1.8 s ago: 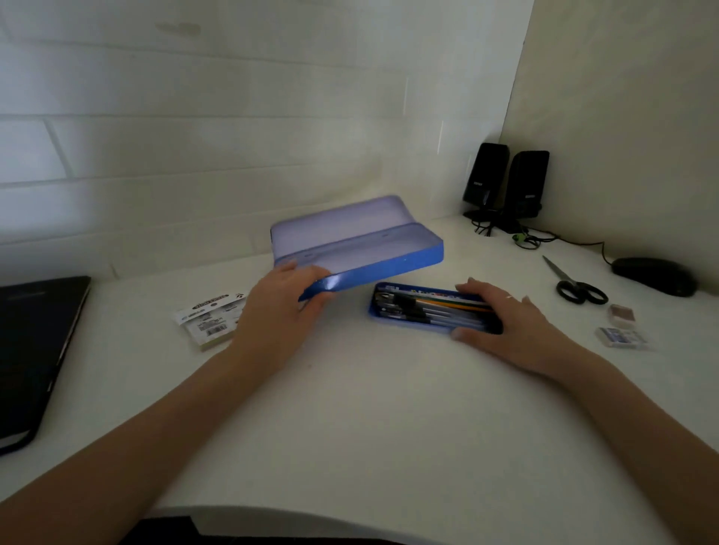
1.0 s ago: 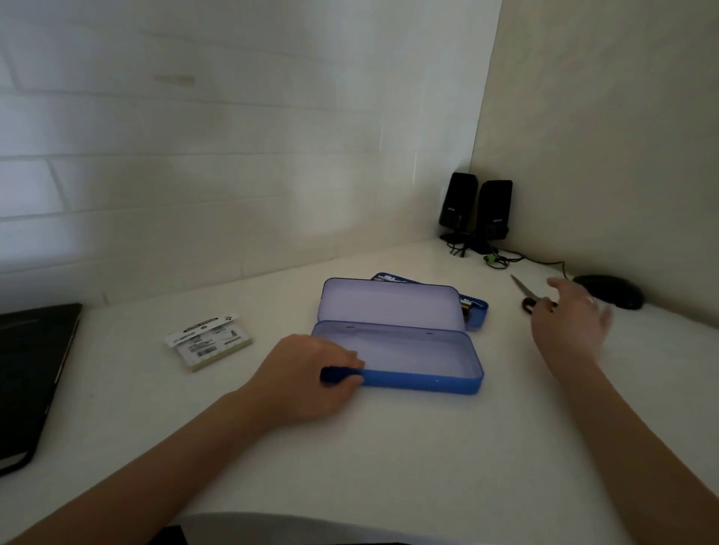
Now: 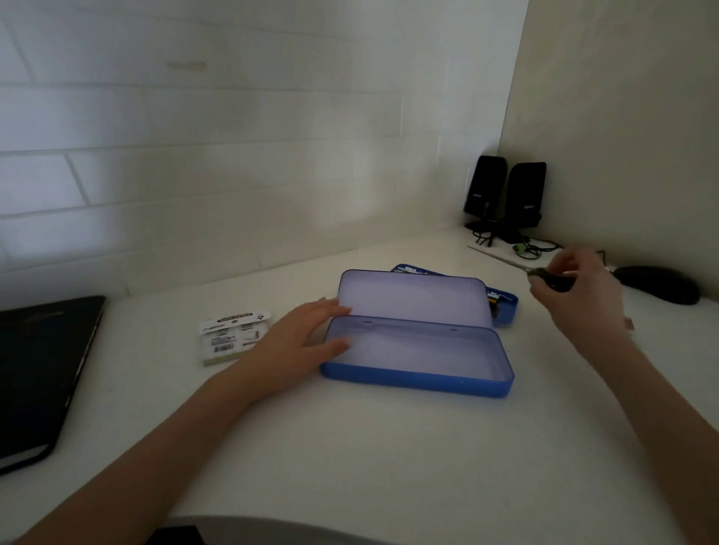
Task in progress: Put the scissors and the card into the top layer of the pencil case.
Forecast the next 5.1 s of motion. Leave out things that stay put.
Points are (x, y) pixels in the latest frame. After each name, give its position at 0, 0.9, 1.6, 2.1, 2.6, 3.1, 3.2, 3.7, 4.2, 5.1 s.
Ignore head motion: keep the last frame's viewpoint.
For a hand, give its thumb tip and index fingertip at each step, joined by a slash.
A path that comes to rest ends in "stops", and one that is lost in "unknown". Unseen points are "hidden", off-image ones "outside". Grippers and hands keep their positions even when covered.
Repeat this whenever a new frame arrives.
black-handled scissors: (532, 273) (420, 359) (421, 362) (422, 361) (431, 359) (426, 362) (426, 362) (432, 360) (439, 356) (439, 356)
white card pack with barcode: (234, 337) (234, 337) (248, 331) (321, 315) (369, 347) (369, 348) (369, 347) (370, 348) (372, 348) (375, 344)
small brown eraser: (629, 326) (629, 326) (629, 326) (629, 326) (629, 326) (629, 326) (629, 326) (629, 326) (575, 325) (482, 323)
left hand: (350, 341)/(353, 306) (364, 361)/(372, 354) (279, 359)/(267, 290) (338, 346)/(346, 292) (385, 363)/(391, 328) (371, 349)/(389, 332) (373, 349)/(389, 332) (373, 347)/(376, 339) (374, 365)/(379, 340) (382, 370)/(379, 339)
right hand: (534, 276)/(550, 267) (455, 344)/(444, 334) (449, 366)/(431, 352) (449, 367)/(431, 352) (458, 365)/(439, 353) (441, 367)/(421, 352) (444, 367)/(422, 352) (453, 361)/(430, 347) (579, 315)/(589, 308) (472, 312)/(460, 297)

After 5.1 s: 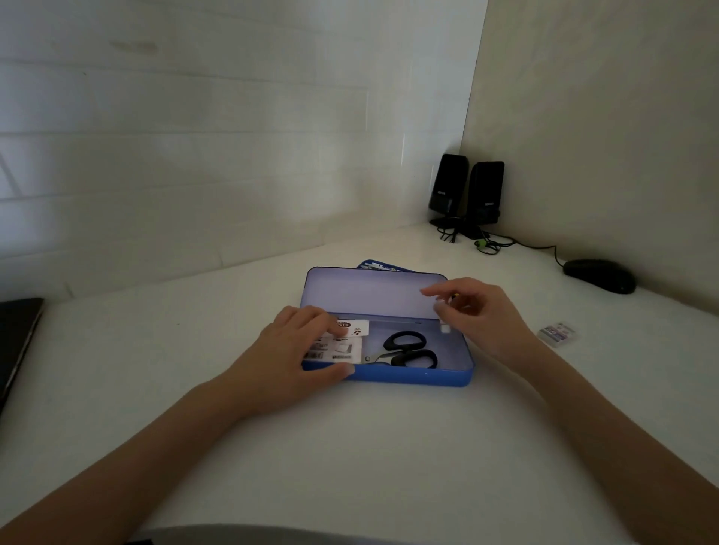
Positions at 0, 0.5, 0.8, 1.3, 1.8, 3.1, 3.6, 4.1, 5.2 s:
small brown eraser: (445, 316) (436, 328) (442, 331) (442, 336) (442, 336) (439, 337) (446, 332) (447, 333) (427, 332)
small white printed eraser pack: (557, 334) (557, 334) (557, 334) (516, 318) (482, 304) (448, 354) stops
left hand: (348, 365)/(346, 335) (354, 371)/(345, 335) (350, 368)/(345, 336) (351, 366)/(346, 334) (354, 370)/(347, 334) (349, 369)/(346, 335) (449, 348)/(442, 347) (437, 334)/(436, 344) (333, 331)/(311, 267)
right hand: (435, 305)/(424, 291) (432, 333)/(414, 301) (425, 337)/(420, 335) (522, 320)/(552, 325) (467, 292)/(475, 278) (447, 340)/(438, 338) (452, 330)/(436, 332) (435, 337)/(441, 328) (483, 287)/(478, 285)

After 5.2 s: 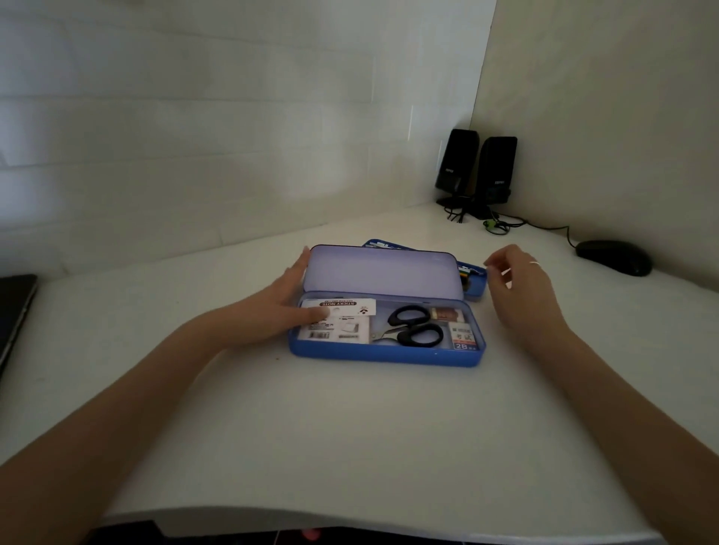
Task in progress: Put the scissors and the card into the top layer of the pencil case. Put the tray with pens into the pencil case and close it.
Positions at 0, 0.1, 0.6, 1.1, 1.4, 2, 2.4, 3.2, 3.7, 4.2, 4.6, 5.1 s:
blue hinged pencil case: (386, 305) (386, 305) (386, 305) (386, 305) (386, 305) (389, 304) (368, 302) (343, 287) (363, 298) (364, 299) (362, 299) (397, 313)
blue pen tray: (463, 273) (463, 273) (463, 273) (463, 273) (463, 273) (463, 270) (445, 263) (403, 247) (369, 310) (369, 312) (366, 313) (404, 327)
white card pack with barcode: (338, 321) (338, 321) (341, 318) (342, 320) (341, 319) (324, 315) (324, 315) (324, 315) hidden hidden hidden hidden
left hand: (337, 311)/(315, 245) (337, 311)/(319, 245) (366, 330)/(388, 318) (366, 329)/(380, 321) (364, 328)/(380, 324) (350, 358)/(374, 309) (334, 353)/(348, 305) (316, 338)/(313, 237) (326, 348)/(338, 257) (331, 341)/(340, 281) (327, 345)/(339, 280) (360, 345)/(373, 289)
right hand: (494, 267)/(488, 265) (488, 271)/(482, 269) (477, 264)/(456, 253) (412, 325)/(400, 328) (423, 315)/(413, 329) (460, 292)/(444, 256) (458, 291)/(469, 254) (450, 283)/(454, 242) (442, 344)/(417, 294) (438, 342)/(403, 284) (428, 349)/(402, 276) (415, 306)/(400, 302)

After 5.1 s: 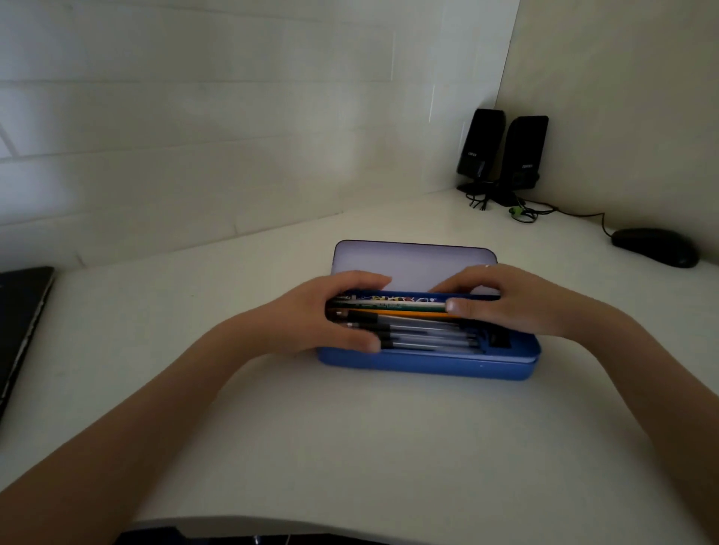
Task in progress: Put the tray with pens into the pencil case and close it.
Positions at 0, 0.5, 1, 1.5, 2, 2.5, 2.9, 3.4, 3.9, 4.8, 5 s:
clear pen with black grip: (402, 320) (398, 320) (398, 321) (400, 322) (398, 306) (365, 313) (396, 318) (398, 322) stops
clear pen with black grip: (408, 331) (408, 331) (408, 331) (408, 331) (399, 337) (401, 318) (396, 323) (396, 333) stops
left hand: (383, 345)/(397, 284) (342, 318)/(347, 309) (333, 316)/(344, 311) (344, 312)/(350, 308) (348, 311)/(345, 315) (344, 306)/(345, 309) (345, 316)/(355, 309) (349, 318)/(356, 312) (351, 328)/(360, 313) (346, 329)/(355, 320) (346, 327)/(355, 320)
right hand: (442, 303)/(425, 298) (447, 330)/(449, 328) (444, 328)/(412, 319) (460, 349)/(476, 346) (451, 341)/(465, 348) (466, 331)/(458, 312) (449, 338)/(444, 318) (446, 338)/(456, 334) (463, 359)/(479, 357) (464, 342)/(479, 354) (448, 333)/(484, 353)

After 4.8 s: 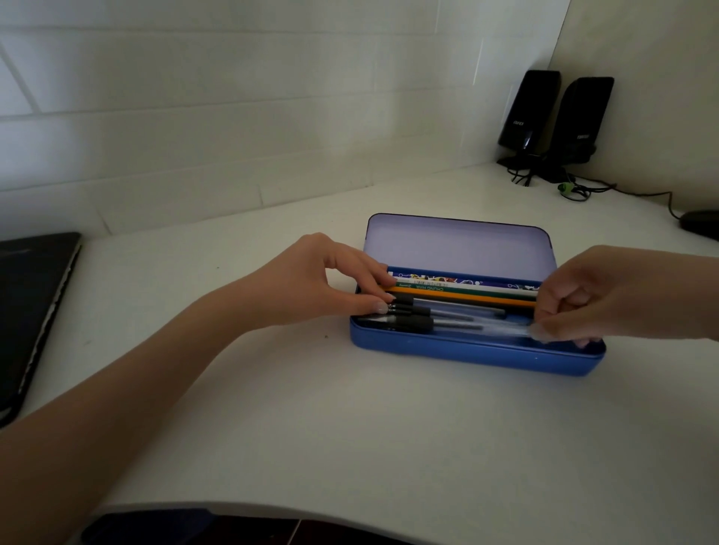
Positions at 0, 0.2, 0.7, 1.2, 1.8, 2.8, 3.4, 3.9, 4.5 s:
clear pen with black grip: (444, 307) (444, 307) (444, 307) (444, 307) (444, 307) (381, 299) (380, 298) (419, 301) (414, 304)
clear pen with black grip: (452, 326) (455, 320) (444, 329) (443, 331) (419, 330) stops
left hand: (383, 309)/(394, 300) (383, 307)/(394, 300) (385, 307)/(394, 300) (390, 317)/(401, 299) (385, 318)/(403, 296) (372, 276)/(371, 268) (370, 284)/(384, 270) (370, 285)/(386, 268) (371, 284)/(378, 273)
right hand: (520, 330)/(537, 344) (505, 320)/(544, 344) (509, 348)/(518, 339) (466, 348)/(456, 337) (486, 266)/(478, 268) (410, 333)/(378, 306) (407, 330)/(373, 302) (429, 303)/(403, 265) (424, 317)/(378, 288)

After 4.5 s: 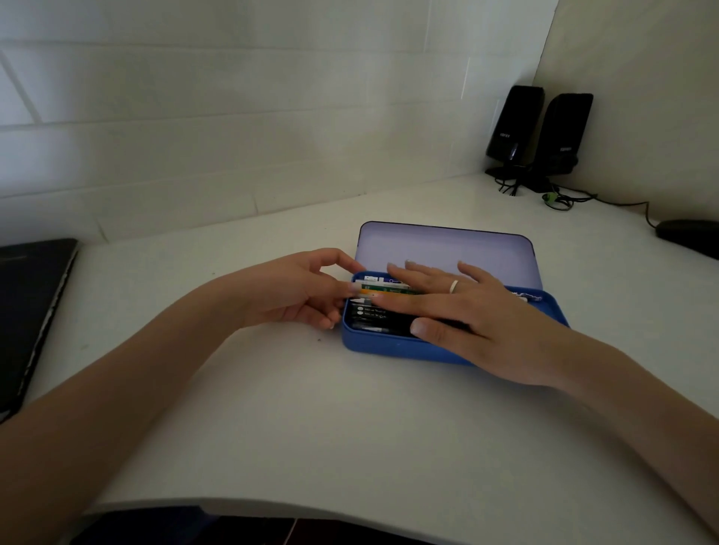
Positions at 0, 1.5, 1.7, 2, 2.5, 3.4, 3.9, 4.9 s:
clear pen with black grip: (402, 308) (411, 309) (412, 308) (416, 308) (421, 306) stops
left hand: (362, 289)/(369, 278) (365, 308)/(372, 279) (365, 312)/(372, 279) (366, 315)/(372, 280) (371, 301)/(372, 281) (364, 287)/(370, 278) (363, 297)/(371, 279) (351, 306)/(371, 281)
right hand: (411, 320)/(368, 292) (399, 323)/(378, 304) (398, 329)/(379, 312) (401, 332)/(394, 325) (399, 332)/(394, 325) (403, 319)/(382, 300) (402, 315)/(381, 293) (521, 222)/(518, 209)

